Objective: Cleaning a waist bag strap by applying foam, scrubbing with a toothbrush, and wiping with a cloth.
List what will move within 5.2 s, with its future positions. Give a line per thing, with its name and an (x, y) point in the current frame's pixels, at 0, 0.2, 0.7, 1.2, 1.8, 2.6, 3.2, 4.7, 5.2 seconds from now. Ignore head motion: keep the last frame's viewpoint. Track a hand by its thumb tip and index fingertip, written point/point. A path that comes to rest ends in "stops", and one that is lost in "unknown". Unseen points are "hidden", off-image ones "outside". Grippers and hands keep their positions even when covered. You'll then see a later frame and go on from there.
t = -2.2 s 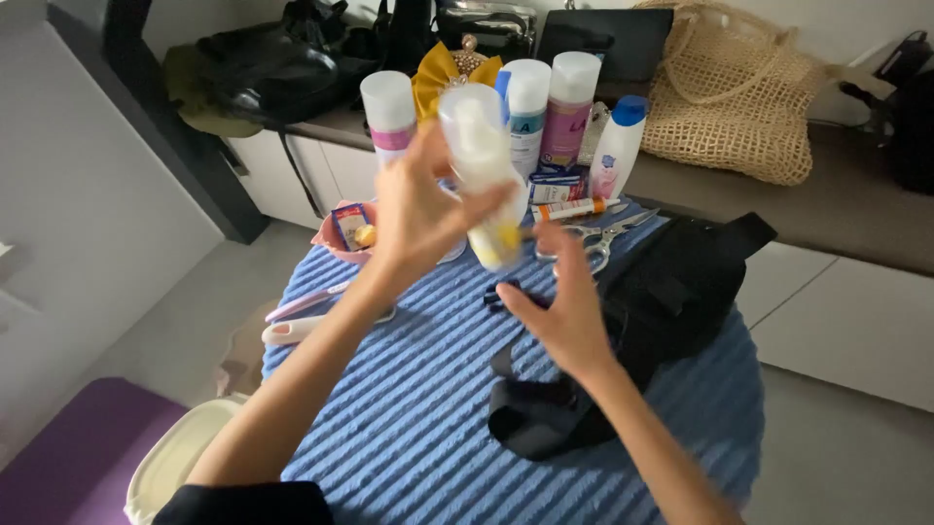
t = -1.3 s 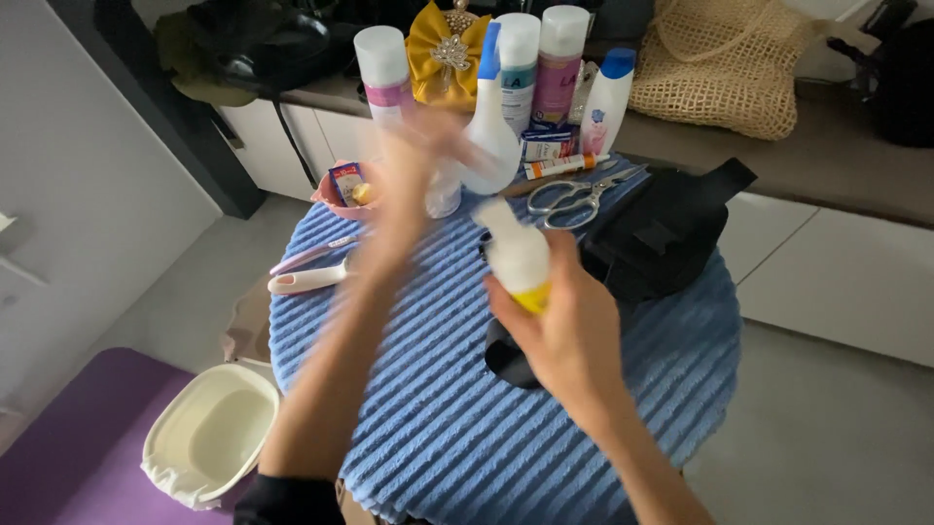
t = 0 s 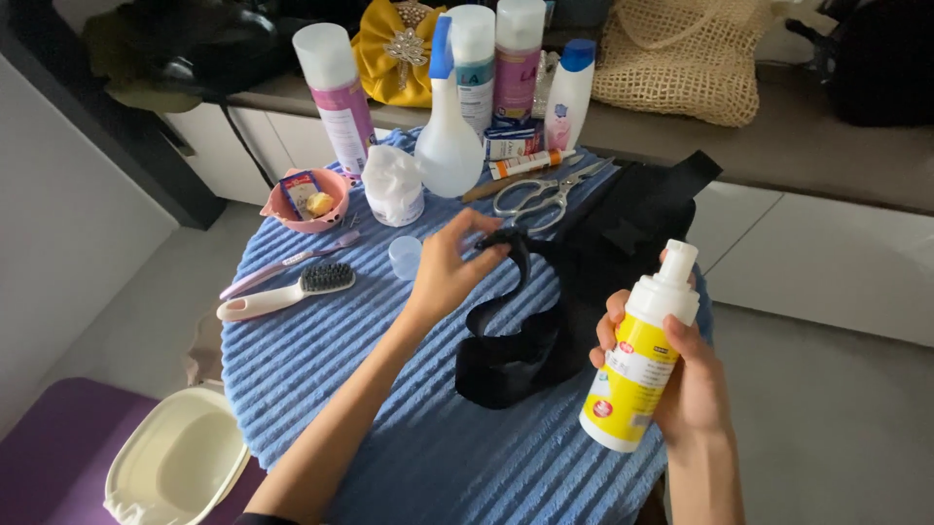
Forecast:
white foam pump bottle with yellow label: (639, 357) (631, 360) (614, 386) (590, 346) (577, 332) (568, 330) (566, 329) (579, 331) (553, 337)
black waist bag with strap: (594, 265) (599, 262) (590, 263) (584, 254) (586, 249) (582, 249) (583, 247) (577, 243) (575, 252)
left hand: (501, 248)/(493, 236) (515, 248)/(506, 239) (499, 271)/(525, 248) (502, 270)/(515, 224) (496, 268)/(507, 222) (492, 264)/(506, 226) (497, 264)/(510, 230) (492, 261)/(500, 228) (487, 263)/(495, 226)
right hand: (663, 329)/(639, 284) (635, 335)/(638, 283) (572, 369)/(629, 308) (559, 330)/(589, 274) (551, 326)/(568, 272) (545, 327)/(557, 267) (540, 324)/(554, 265) (550, 319)/(574, 261) (529, 329)/(537, 279)

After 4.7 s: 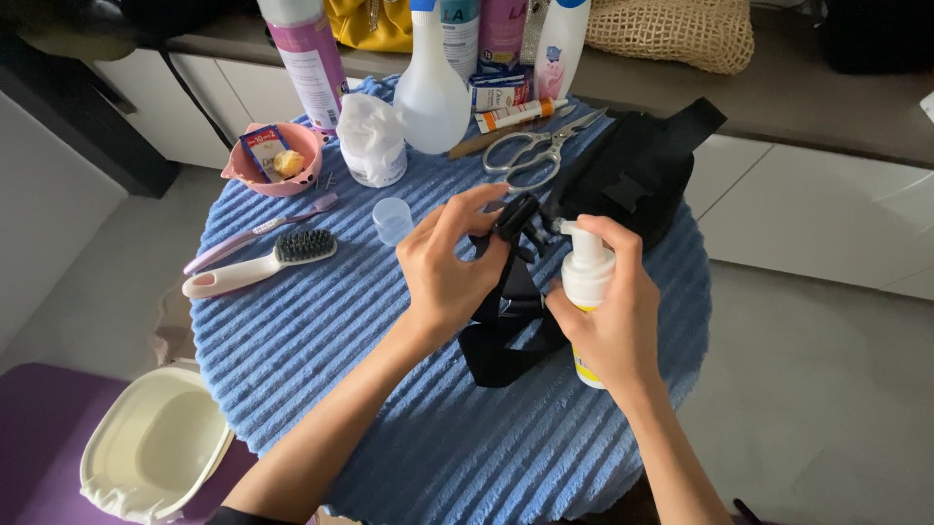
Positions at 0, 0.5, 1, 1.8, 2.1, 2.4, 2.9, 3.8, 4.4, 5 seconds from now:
white foam pump bottle with yellow label: (588, 298) (560, 305) (561, 304) (562, 304) (560, 303) (615, 307) (620, 297) (621, 287) (623, 291) (612, 299)
black waist bag with strap: (593, 201) (590, 211) (589, 213) (591, 212) (591, 212) (576, 212) (590, 216) stops
left hand: (492, 225)/(504, 186) (486, 227)/(498, 184) (484, 223)/(495, 183) (488, 225)/(497, 183) (489, 225)/(499, 185) (493, 237)/(497, 175) (504, 240)/(526, 245) (536, 246)/(525, 270) (542, 253)/(532, 272) (541, 244)/(522, 276)
right hand: (555, 286)/(584, 222) (532, 296)/(543, 243) (534, 297)/(544, 243) (531, 297)/(544, 241) (530, 298)/(543, 242) (570, 299)/(608, 214) (607, 311)/(579, 244) (612, 300)/(578, 242) (615, 307)/(584, 250) (594, 311)/(583, 255)

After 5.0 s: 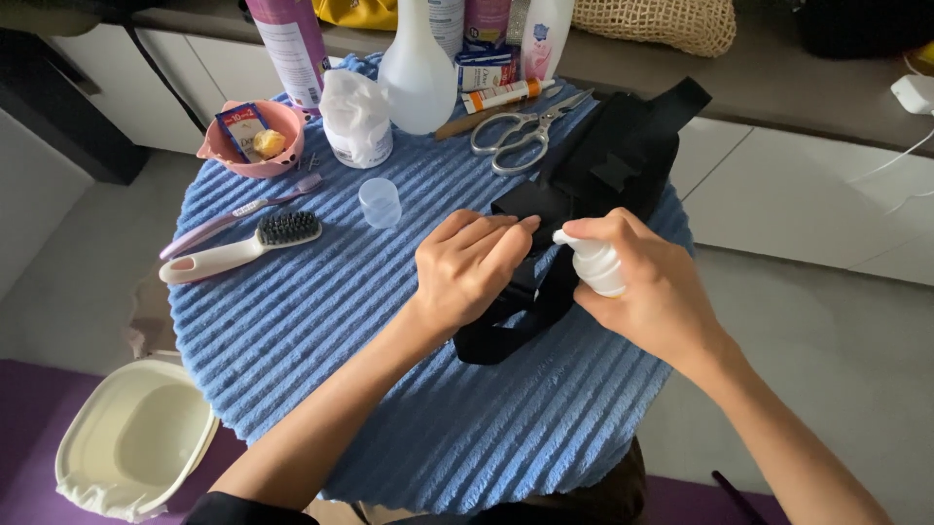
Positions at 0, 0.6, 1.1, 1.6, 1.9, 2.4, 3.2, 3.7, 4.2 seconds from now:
right hand: (583, 287)/(573, 230) (585, 281)/(582, 219) (585, 277)/(587, 220) (587, 273)/(591, 223) (586, 277)/(586, 219) (581, 268)/(589, 216) (572, 279)/(572, 219) (572, 274)/(565, 225) (571, 271)/(574, 222)

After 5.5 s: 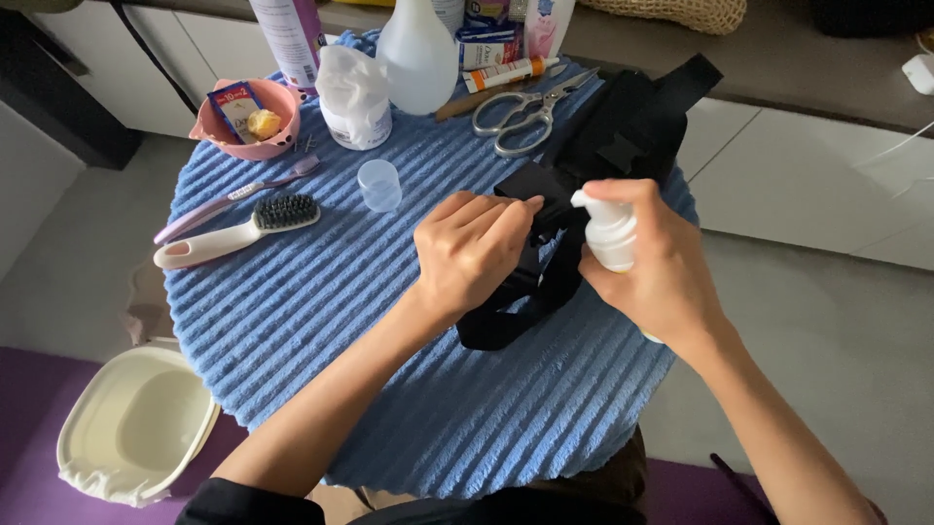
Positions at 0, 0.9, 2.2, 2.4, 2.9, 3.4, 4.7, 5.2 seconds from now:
white foam pump bottle with yellow label: (617, 257) (640, 300) (595, 251) (595, 252) (615, 256) (615, 280) (669, 259) (761, 307)
black waist bag with strap: (582, 169) (589, 176) (585, 171) (584, 172) (581, 173) (586, 183) (598, 188) (600, 192)
left hand: (534, 199)/(514, 228) (524, 194)/(525, 216) (525, 200)/(511, 236) (527, 200)/(512, 238) (520, 196)/(514, 223) (515, 205)/(480, 212) (480, 162)/(438, 184) (474, 163)/(429, 178)
right hand: (587, 247)/(593, 191) (609, 299)/(630, 191) (571, 245)/(577, 199) (572, 246)/(579, 207) (590, 242)/(609, 197) (583, 259)/(630, 199) (671, 243)/(704, 209) (813, 265)/(799, 244)

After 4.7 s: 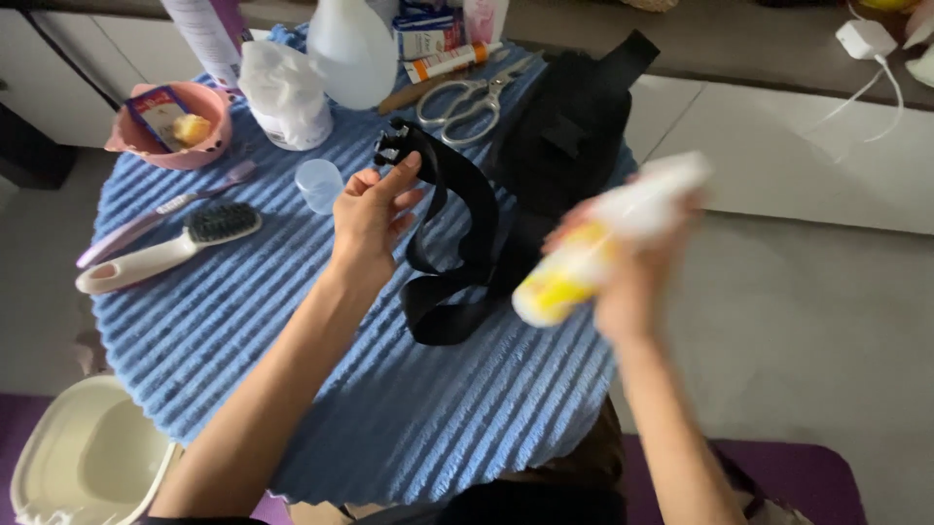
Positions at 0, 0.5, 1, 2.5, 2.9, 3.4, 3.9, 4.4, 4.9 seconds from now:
white foam pump bottle with yellow label: (610, 241) (700, 282) (620, 255) (553, 233) (549, 234) (560, 231) (557, 247) (521, 238) (517, 233)
black waist bag with strap: (540, 172) (543, 176) (551, 151) (517, 148) (519, 148) (519, 152) (524, 153) (514, 147) (511, 150)
left hand: (417, 153)/(377, 180) (411, 155)/(365, 174) (424, 174)/(396, 167) (460, 205)/(472, 208) (459, 206)/(470, 211) (459, 206)/(471, 210) (453, 203)/(472, 212) (435, 189)/(459, 200) (433, 182)/(452, 192)
right hand: (610, 225)/(640, 188) (743, 236)/(732, 216) (588, 246)/(637, 141) (534, 237)/(524, 176) (532, 236)/(528, 177) (530, 222)/(555, 182) (504, 252)/(572, 178) (495, 239)/(509, 163) (494, 229)/(503, 182)

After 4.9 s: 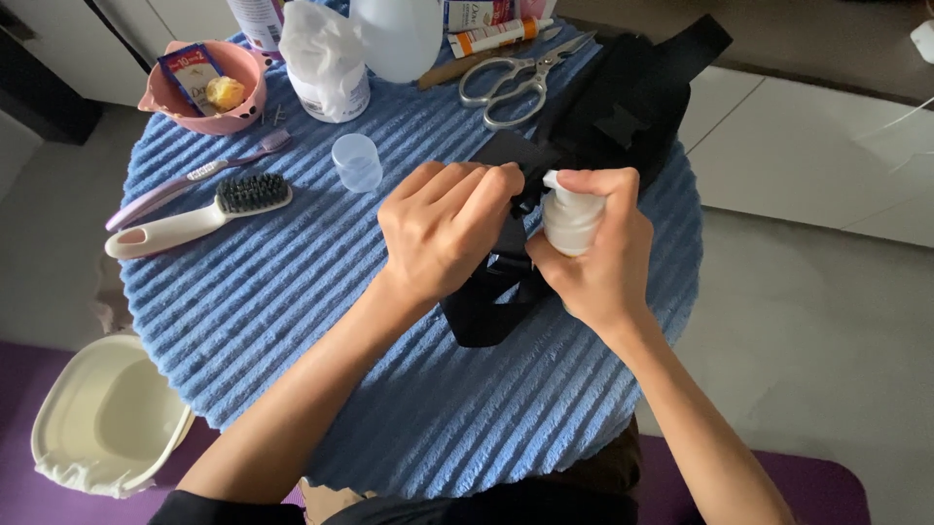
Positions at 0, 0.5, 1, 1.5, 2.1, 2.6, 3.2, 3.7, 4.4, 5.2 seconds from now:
white foam pump bottle with yellow label: (571, 233) (577, 238) (580, 239) (583, 238) (658, 272) (620, 300) (611, 285) (667, 253) (636, 250) (608, 227)
black waist bag with strap: (588, 146) (587, 148) (589, 148) (587, 146) (599, 175) (664, 165) stops
left hand: (491, 174)/(508, 186) (492, 175)/(506, 188) (495, 176)/(509, 190) (486, 173)/(508, 190) (441, 193)/(481, 146) (685, 338)/(704, 215) (706, 336)/(677, 325) (775, 326)/(717, 218) (728, 318)/(689, 95) (695, 268)/(663, 121)
right hand: (544, 227)/(562, 178) (549, 231)/(570, 183) (553, 231)/(577, 189) (556, 228)/(586, 178) (627, 301)/(670, 224) (583, 361)/(566, 294) (533, 336)/(563, 311) (593, 274)/(610, 259) (569, 271)/(587, 257) (548, 250)/(581, 210)

